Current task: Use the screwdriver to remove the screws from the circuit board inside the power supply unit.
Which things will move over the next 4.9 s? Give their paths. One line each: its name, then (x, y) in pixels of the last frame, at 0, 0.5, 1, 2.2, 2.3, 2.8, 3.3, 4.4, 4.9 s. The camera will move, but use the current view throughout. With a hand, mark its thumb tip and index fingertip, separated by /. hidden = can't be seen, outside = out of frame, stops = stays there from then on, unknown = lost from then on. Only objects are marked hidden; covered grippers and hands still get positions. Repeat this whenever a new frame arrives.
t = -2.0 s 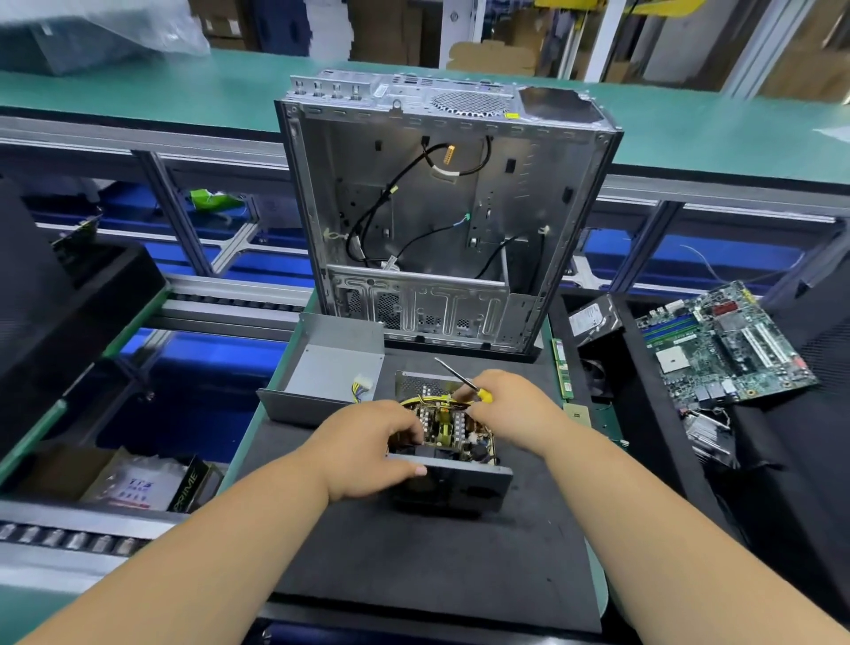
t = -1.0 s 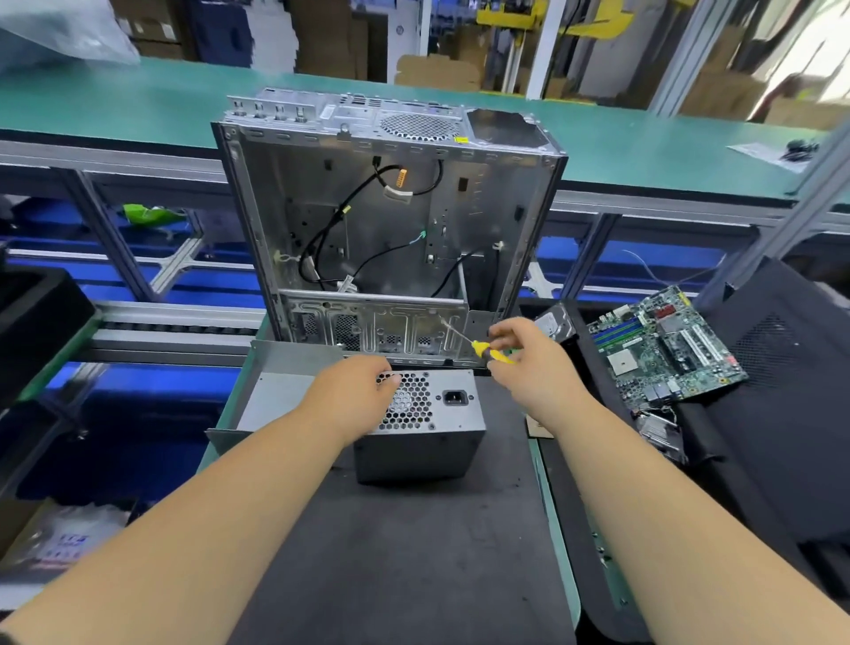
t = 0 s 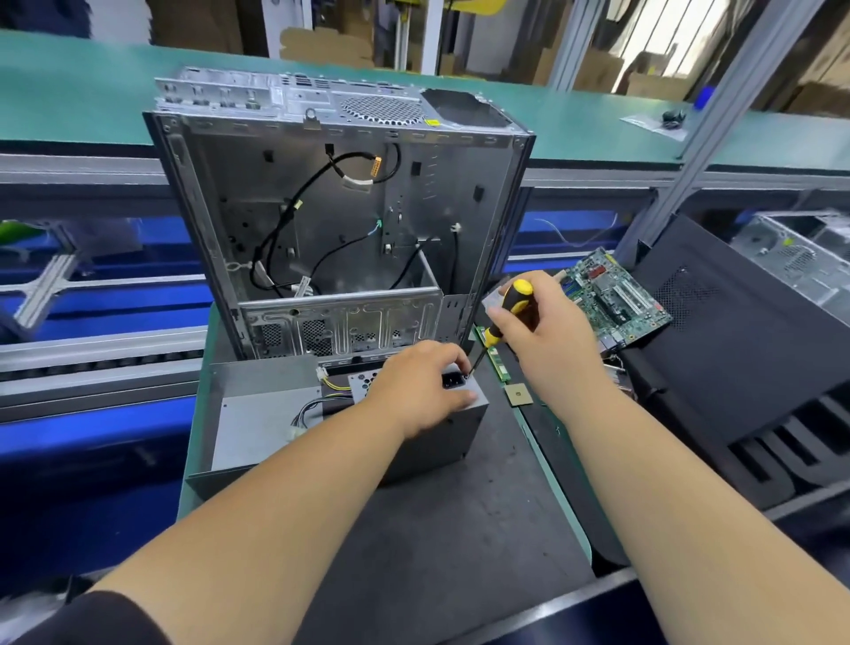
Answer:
yellow and black screwdriver: (501, 322) (503, 315) (488, 314) (491, 310) (489, 308) stops
left hand: (477, 392)/(467, 372) (475, 385)/(472, 371) (472, 377)/(463, 375) (476, 381)/(466, 371) (476, 382)/(466, 371) (476, 375)/(469, 368) stops
right hand: (491, 306)/(506, 302) (491, 308)/(498, 293) (472, 307)/(475, 274) (490, 264)/(490, 275) (489, 262)/(481, 272) (486, 247)/(476, 277) (481, 250)/(466, 280) (484, 259)/(483, 282) (483, 248)/(463, 287)

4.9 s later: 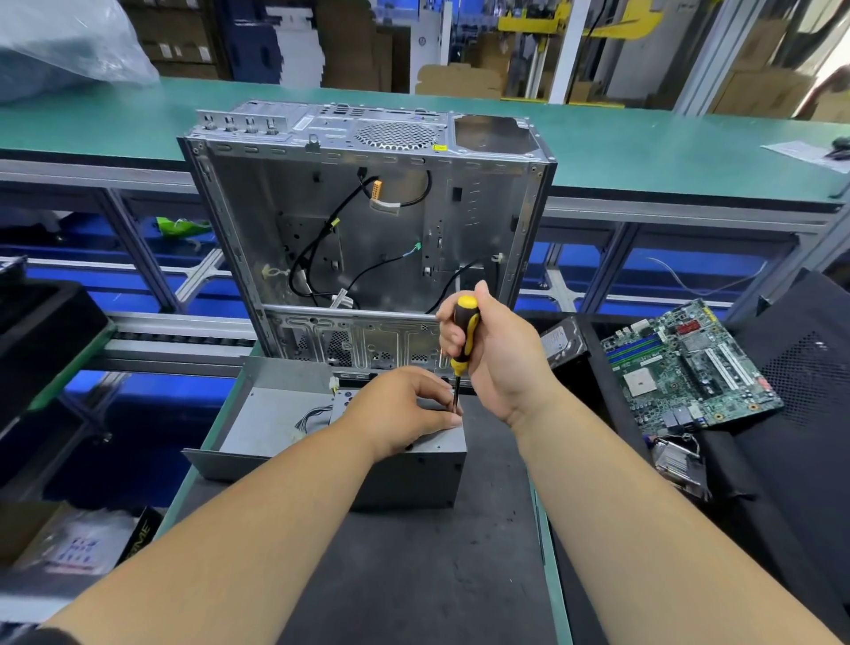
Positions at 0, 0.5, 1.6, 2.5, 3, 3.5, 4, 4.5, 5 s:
right hand: (475, 282)/(439, 320) (473, 284)/(447, 312) (452, 290)/(457, 315) (470, 285)/(438, 311) (468, 289)/(463, 314) (465, 282)/(440, 321) (462, 282)/(433, 319) (459, 293)/(454, 315) (463, 291)/(454, 312)

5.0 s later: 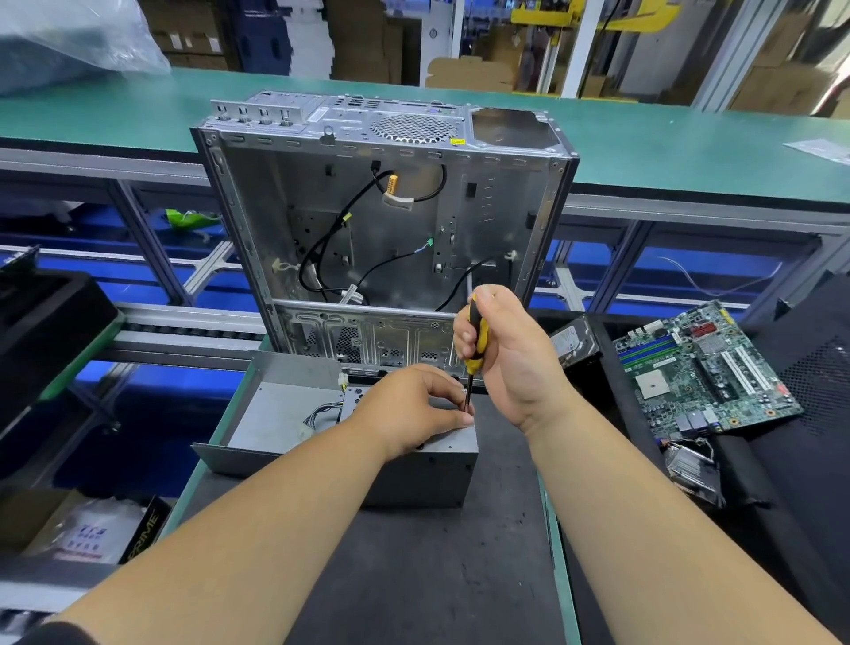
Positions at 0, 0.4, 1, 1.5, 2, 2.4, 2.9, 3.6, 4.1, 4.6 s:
yellow and black screwdriver: (475, 348) (477, 342) (474, 341) (482, 346) (486, 345) (479, 346) (510, 331) (498, 438) stops
right hand: (479, 289)/(469, 311) (490, 285)/(452, 312) (486, 290)/(455, 312) (485, 291)/(479, 318) (506, 279)/(461, 315) (478, 307)/(469, 315) (528, 289)/(500, 292) (467, 410)/(474, 408) (467, 420)/(477, 407) (470, 417)/(477, 410)

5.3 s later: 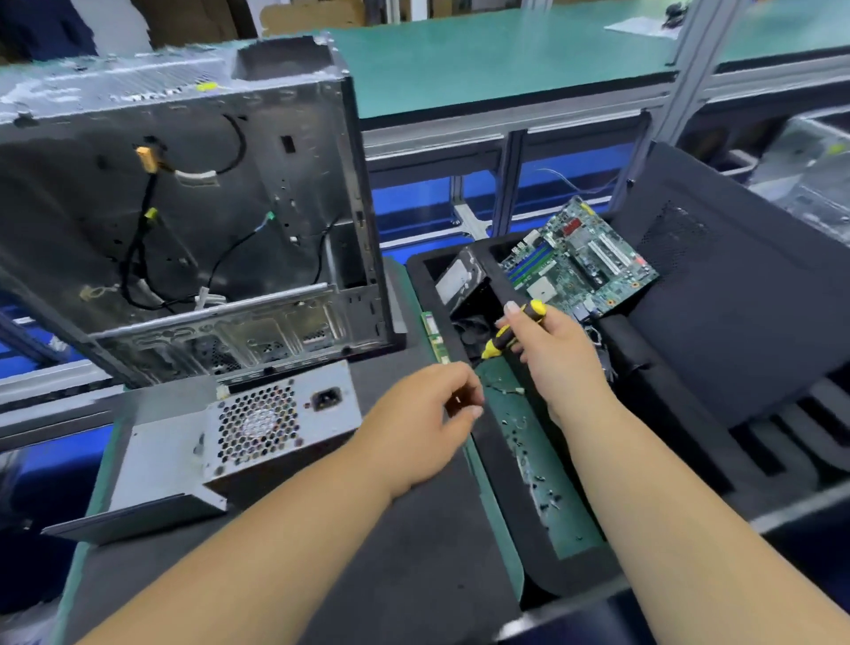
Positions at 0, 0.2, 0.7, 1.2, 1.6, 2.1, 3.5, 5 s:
yellow and black screwdriver: (505, 336) (553, 345) (553, 329) (387, 314) (319, 337) (258, 350) (266, 334) (249, 329)
grey power supply unit: (282, 432) (282, 432) (282, 432) (296, 441) (295, 439) (290, 441) (294, 436) (296, 433)
left hand: (476, 410)/(479, 406) (511, 425)/(516, 422) (502, 389)/(513, 360) (311, 390)/(308, 370) (308, 417)/(293, 398) (316, 411)/(292, 401) (332, 426)/(315, 360) (305, 379)/(303, 391)
right hand: (506, 304)/(499, 330) (565, 315)/(552, 337) (569, 305)/(557, 322) (397, 284)/(401, 314) (310, 310)/(327, 335) (237, 339)/(267, 353) (259, 307)/(239, 271) (240, 302)/(235, 278)

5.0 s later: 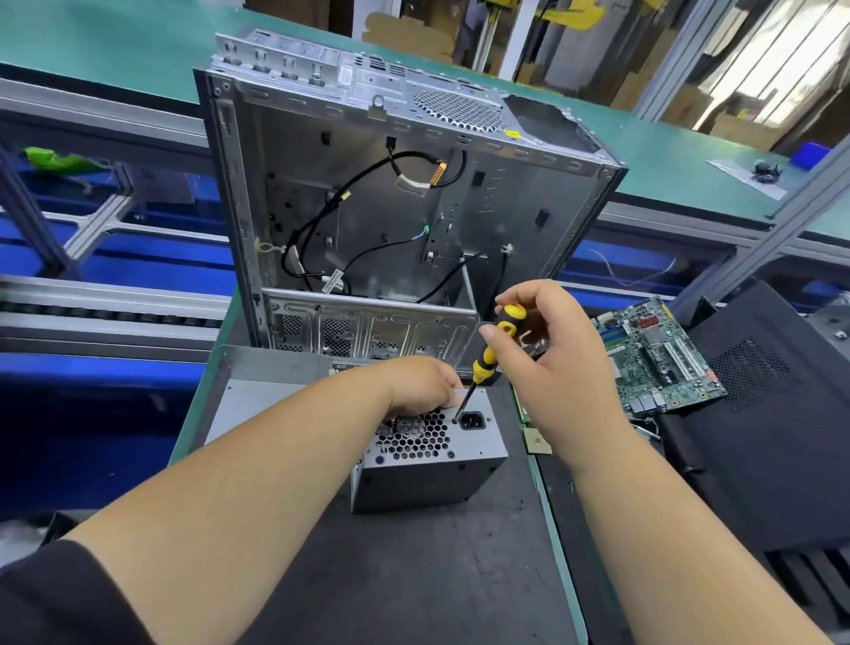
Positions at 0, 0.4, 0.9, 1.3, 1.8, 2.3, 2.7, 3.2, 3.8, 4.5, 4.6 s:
yellow and black screwdriver: (491, 354) (492, 352) (493, 350) (493, 352) (493, 351) (493, 352) (505, 353) (521, 346) (584, 349) (641, 415) (666, 421)
small screw: (454, 422) (455, 421) (455, 421) (455, 421) (454, 421) (455, 420) (454, 419) (459, 410) (479, 387) (518, 370) hidden
left hand: (453, 399)/(452, 410) (450, 398)/(446, 412) (456, 395)/(450, 406) (455, 395)/(451, 409) (454, 394)/(451, 404) (452, 395)/(448, 405) (458, 393)/(454, 408) (458, 392)/(458, 406) (480, 357)/(499, 381) (548, 375)/(565, 402) (581, 393)/(599, 412)
right hand: (489, 328)/(497, 307) (496, 325)/(500, 304) (494, 327)/(495, 304) (493, 331)/(499, 291) (489, 331)/(495, 300) (482, 336)/(492, 301) (511, 343)/(504, 299) (525, 326)/(535, 285) (611, 324)/(634, 297) (659, 405)/(669, 424) (683, 416)/(679, 429)

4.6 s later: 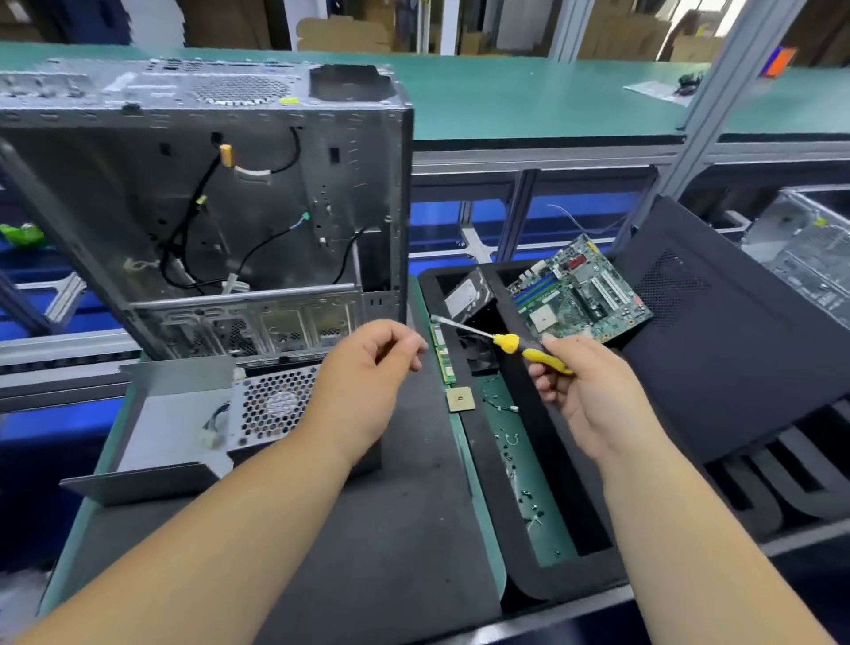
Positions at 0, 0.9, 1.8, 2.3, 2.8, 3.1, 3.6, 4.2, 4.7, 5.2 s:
yellow and black screwdriver: (523, 348) (552, 385) (390, 382) (388, 377) (398, 333) (361, 330) (303, 311) (299, 314) (282, 296) (291, 295)
left hand: (413, 337)/(428, 352) (498, 422)/(508, 400) (357, 410)/(346, 384) (318, 389)/(305, 364) (280, 379)/(279, 352) (289, 374)/(288, 348) (328, 373)/(311, 355) (324, 370)/(313, 356) (321, 366)/(298, 372) (323, 365)/(295, 380)
right hand: (538, 340)/(535, 354) (536, 400)/(530, 390) (359, 409)/(343, 376) (357, 396)/(341, 377) (396, 352)/(382, 313) (372, 328)/(369, 310) (302, 298)/(306, 291) (300, 306)/(295, 288) (277, 253)/(249, 252) (285, 250)/(271, 262)

